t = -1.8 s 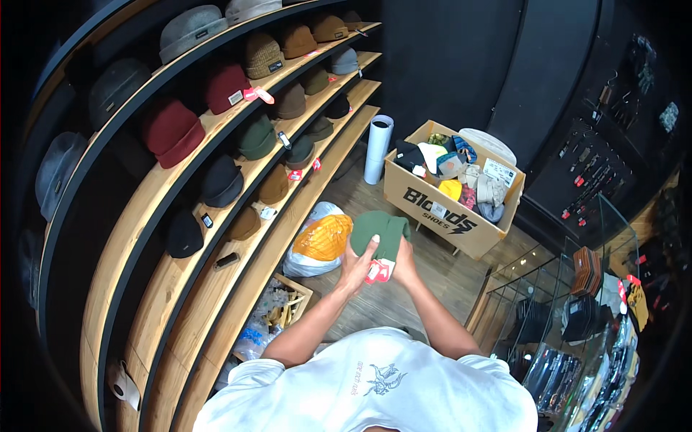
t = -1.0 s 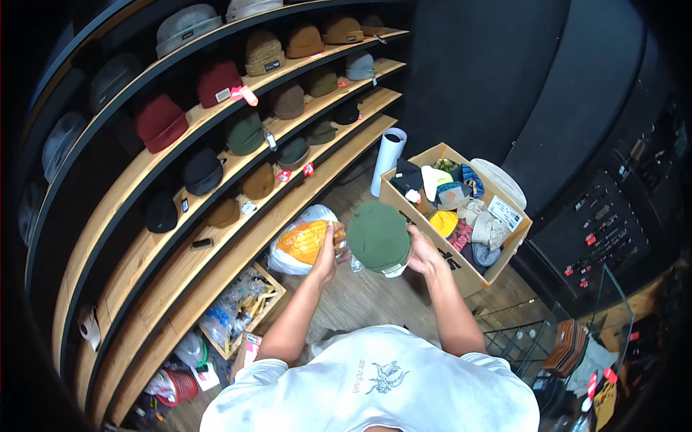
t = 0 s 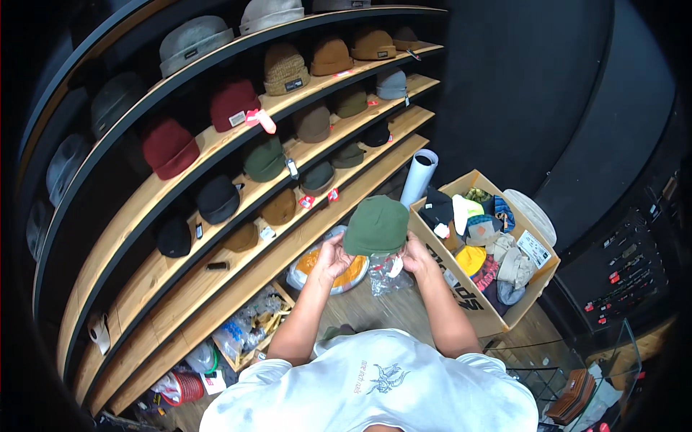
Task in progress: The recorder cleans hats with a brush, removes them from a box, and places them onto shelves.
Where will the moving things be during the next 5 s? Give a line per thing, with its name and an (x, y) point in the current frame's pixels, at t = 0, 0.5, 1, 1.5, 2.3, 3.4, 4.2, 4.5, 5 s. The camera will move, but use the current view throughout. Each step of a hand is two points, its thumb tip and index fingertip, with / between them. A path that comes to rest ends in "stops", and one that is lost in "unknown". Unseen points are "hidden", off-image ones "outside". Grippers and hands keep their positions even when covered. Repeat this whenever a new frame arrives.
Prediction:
green beanie with red tags: (377, 226) (388, 184) (413, 132) (430, 87) (420, 77) stops
mustard-brown beanie with tags: (453, 240) (453, 240) (453, 240) (453, 240) (453, 240) (453, 240) (453, 240) (447, 245) (476, 206)
left hand: (342, 233)/(354, 232) (361, 189)/(371, 188) (391, 129)/(399, 133) (414, 82)/(419, 90) (412, 75)/(405, 78) (404, 140)/(404, 142) (425, 234)/(425, 236) (421, 232)/(422, 235) (457, 210)/(461, 223)
right hand: (403, 228)/(389, 228) (414, 191)/(403, 190) (429, 143)/(421, 142) (444, 87)/(439, 92) (416, 89)/(426, 81) (448, 135)/(448, 133) (452, 259)/(454, 261) (443, 251)/(449, 251) (484, 221)/(478, 212)

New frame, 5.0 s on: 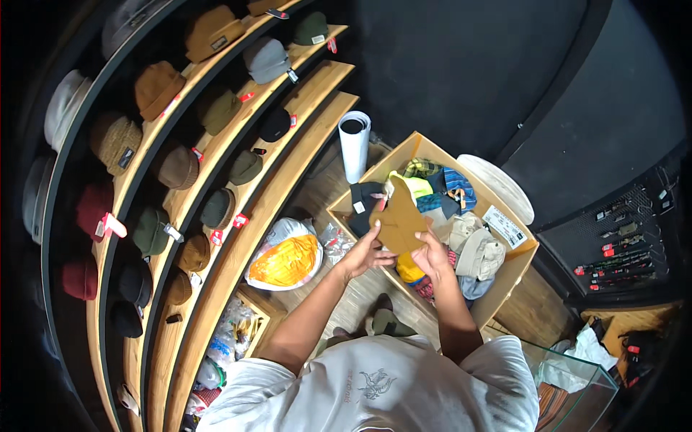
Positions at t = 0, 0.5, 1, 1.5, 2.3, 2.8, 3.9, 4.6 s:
mustard-brown beanie with tags: (399, 220) (304, 287) (209, 346) (191, 340) (196, 368) (187, 378) (182, 369) (191, 377)
wooden brush with dark bristles: (174, 319) (174, 319) (174, 319) (174, 319) (174, 319) (174, 319) (188, 370) (213, 412)
left hand: (376, 224)/(389, 230) (286, 299)/(295, 273) (187, 341)/(193, 327) (199, 353)/(211, 348) (190, 373)/(194, 362) (183, 377)/(188, 368) (181, 371)/(183, 365) (187, 380)/(190, 367)
right hand: (416, 234)/(410, 217) (343, 262)/(329, 255) (224, 326)/(219, 316) (203, 341)/(198, 332) (202, 363)/(202, 360) (193, 339)/(195, 330) (195, 366)/(191, 353) (226, 407)/(213, 393)

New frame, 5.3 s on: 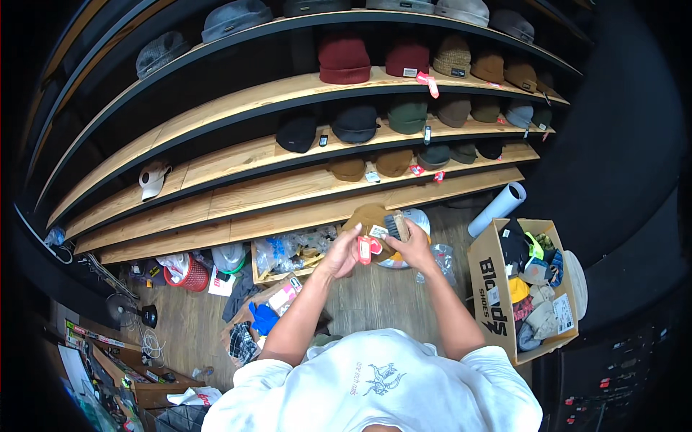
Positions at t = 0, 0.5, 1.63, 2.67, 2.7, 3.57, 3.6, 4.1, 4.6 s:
mustard-brown beanie with tags: (371, 229) (366, 246) (344, 237) (346, 246) (343, 246) (363, 251) (361, 252) (359, 246) (363, 253)
wooden brush with dark bristles: (397, 227) (384, 223) (350, 230) (393, 232) (387, 233) (386, 233) (383, 231) (409, 222) (376, 237)
left hand: (361, 229)/(375, 226) (325, 237)/(331, 237) (333, 234)/(352, 233) (331, 234)/(347, 232) (334, 234)/(349, 233) (344, 242)/(360, 242) (342, 242)/(357, 242) (333, 226)/(356, 227) (348, 240)/(366, 241)
right hand: (384, 238)/(393, 223) (371, 232)/(376, 228) (358, 245)/(364, 229) (392, 241)/(401, 229) (389, 242)/(397, 229) (379, 247)/(386, 235) (377, 247)/(385, 234) (410, 234)/(421, 220) (378, 254)/(386, 241)

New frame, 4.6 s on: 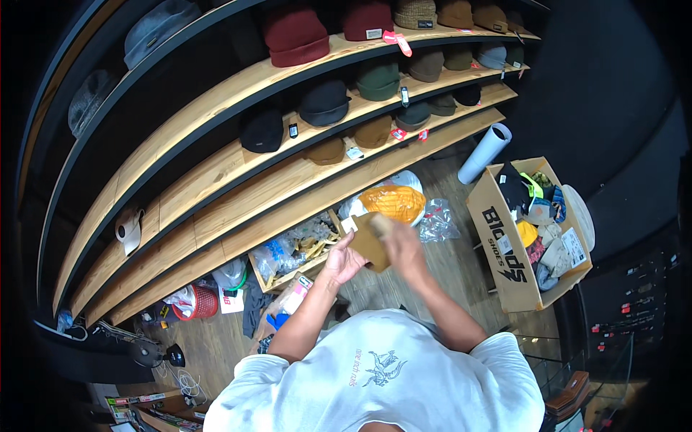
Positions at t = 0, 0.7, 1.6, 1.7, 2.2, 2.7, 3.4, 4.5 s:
mustard-brown beanie with tags: (370, 241) (370, 242) (369, 249) (361, 248) (385, 247) (413, 255) (449, 267) (408, 296)
wooden brush with dark bristles: (382, 226) (414, 230) (400, 223) (373, 237) (431, 222) (438, 247) (505, 267) (480, 317)
left hand: (350, 232)/(369, 228) (346, 235)/(367, 231) (346, 240)/(366, 234) (349, 241)/(367, 235) (343, 229)/(381, 231) (407, 239)/(424, 239) (430, 239)/(454, 247) (385, 278)/(416, 284)
right hand: (387, 241)/(392, 224) (411, 233)/(414, 225) (398, 235)/(406, 220) (385, 244)/(392, 228) (432, 230)/(442, 215) (444, 259)/(451, 244) (501, 273)/(514, 263) (470, 323)/(489, 315)

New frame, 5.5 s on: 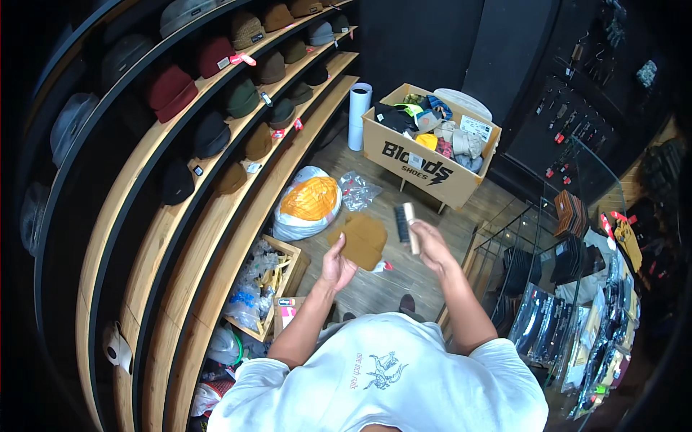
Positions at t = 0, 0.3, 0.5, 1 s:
mustard-brown beanie with tags: (360, 240) (364, 231) (375, 222) (367, 232)
wooden brush with dark bristles: (407, 228) (393, 227) (397, 210) (397, 216)
left hand: (343, 234)/(361, 224) (348, 242)/(360, 230) (340, 245)/(353, 244) (364, 235)/(369, 207)
right hand: (411, 224)/(403, 224) (396, 223)/(389, 220) (401, 210)/(395, 201) (405, 219)/(397, 205)

